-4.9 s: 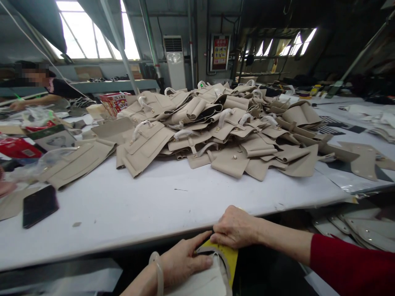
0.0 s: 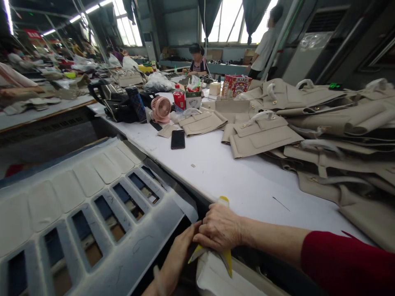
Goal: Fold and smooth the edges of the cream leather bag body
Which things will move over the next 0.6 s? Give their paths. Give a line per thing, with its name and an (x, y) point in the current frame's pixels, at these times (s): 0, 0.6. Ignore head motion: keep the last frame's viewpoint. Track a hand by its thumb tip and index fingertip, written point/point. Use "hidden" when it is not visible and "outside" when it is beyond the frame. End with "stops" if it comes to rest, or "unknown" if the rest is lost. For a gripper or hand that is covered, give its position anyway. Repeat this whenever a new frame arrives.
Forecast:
cream leather bag body: (219, 278) (224, 287)
yellow curved smoothing tool: (221, 245) (229, 257)
left hand: (193, 227)/(203, 223) (210, 262)/(217, 254)
right hand: (195, 241)/(208, 238) (202, 242)/(216, 246)

